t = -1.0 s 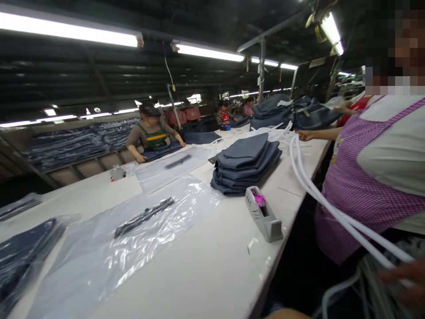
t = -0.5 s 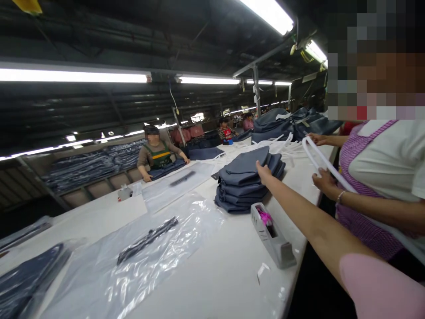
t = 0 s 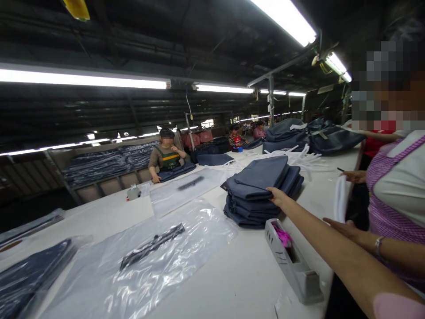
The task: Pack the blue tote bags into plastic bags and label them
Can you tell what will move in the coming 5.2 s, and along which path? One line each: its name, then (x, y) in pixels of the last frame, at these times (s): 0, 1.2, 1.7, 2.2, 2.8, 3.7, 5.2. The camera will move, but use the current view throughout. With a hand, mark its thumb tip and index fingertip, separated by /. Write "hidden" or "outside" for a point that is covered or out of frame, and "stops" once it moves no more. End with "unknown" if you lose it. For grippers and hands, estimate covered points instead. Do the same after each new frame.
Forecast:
blue tote bag: (260, 177) outside outside outside stops
right hand: (259, 182)/(259, 181) outside/(259, 301) unknown

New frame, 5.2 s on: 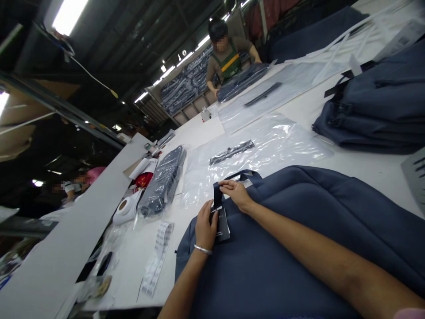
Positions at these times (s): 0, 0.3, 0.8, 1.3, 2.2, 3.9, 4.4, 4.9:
blue tote bag: (292, 239) (292, 239) (292, 239) (292, 239) (292, 239) (264, 222) (89, 169) (247, 228)
black hang tag: (221, 223) (222, 223) (223, 228) (225, 229) (225, 236) hidden hidden hidden
left hand: (216, 213)/(214, 200) (227, 236)/(226, 218) (230, 237)/(228, 222) (229, 238)/(229, 229) (230, 238)/(229, 230) (237, 243)/(235, 221) unknown
right hand: (220, 188)/(218, 184) (221, 194)/(216, 180) (227, 216)/(218, 214) (238, 217)/(231, 211) (247, 251)/(232, 239) (280, 289)/(272, 259) outside (256, 304)/(220, 287)

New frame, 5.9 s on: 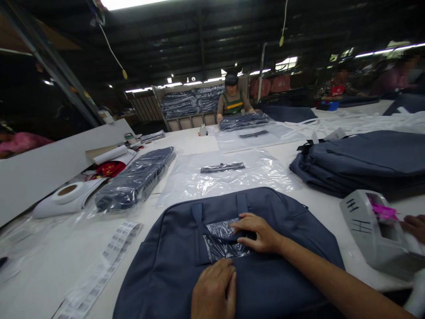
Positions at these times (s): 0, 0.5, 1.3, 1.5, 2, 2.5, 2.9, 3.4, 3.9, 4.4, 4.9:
blue tote bag: (229, 257) (242, 236) stops
clear plastic bag: (222, 175) (222, 175) (226, 173) (225, 174) (226, 173) (230, 172) (231, 168) (231, 168) (229, 169) stops
left hand: (232, 273)/(236, 262) (230, 240)/(232, 227) (224, 194)/(222, 191) (223, 190)/(222, 191) (227, 192)/(224, 193) (220, 171)/(219, 175) (224, 181)/(225, 175) (224, 178)/(227, 176) (185, 182)/(189, 181) (181, 183)/(179, 182) (197, 187)/(191, 188)
right hand: (239, 238)/(229, 223) (207, 200)/(206, 208) (202, 220)/(205, 227) (200, 219)/(204, 227) (200, 219)/(203, 227) (208, 200)/(208, 209) (240, 182)/(243, 165) (247, 174)/(244, 164) (259, 170)/(253, 164) (259, 173)/(256, 172) (231, 183)/(228, 175)

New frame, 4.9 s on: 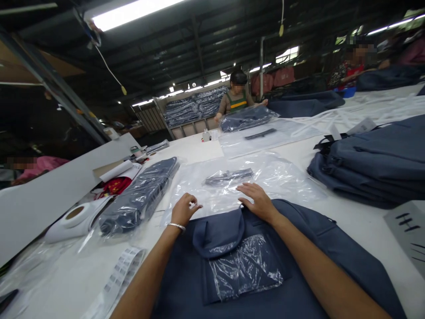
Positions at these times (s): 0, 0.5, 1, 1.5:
left hand: (201, 205)/(196, 205) (212, 208)/(207, 209) (219, 195)/(218, 202) (179, 148)/(184, 157)
right hand: (240, 199)/(235, 189) (233, 199)/(229, 200) (224, 203)/(225, 209) (225, 209)/(229, 219)

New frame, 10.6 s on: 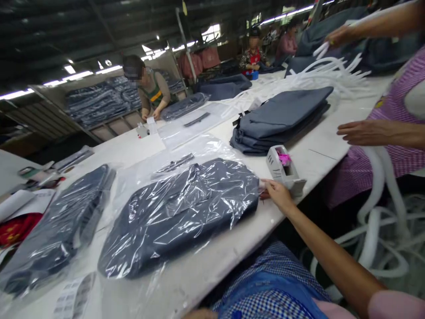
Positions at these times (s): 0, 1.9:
clear plastic bag: (183, 217) (197, 217)
left hand: (209, 278)/(208, 276) (202, 273)/(207, 261)
right hand: (264, 183)/(260, 180) (235, 272)/(229, 267)

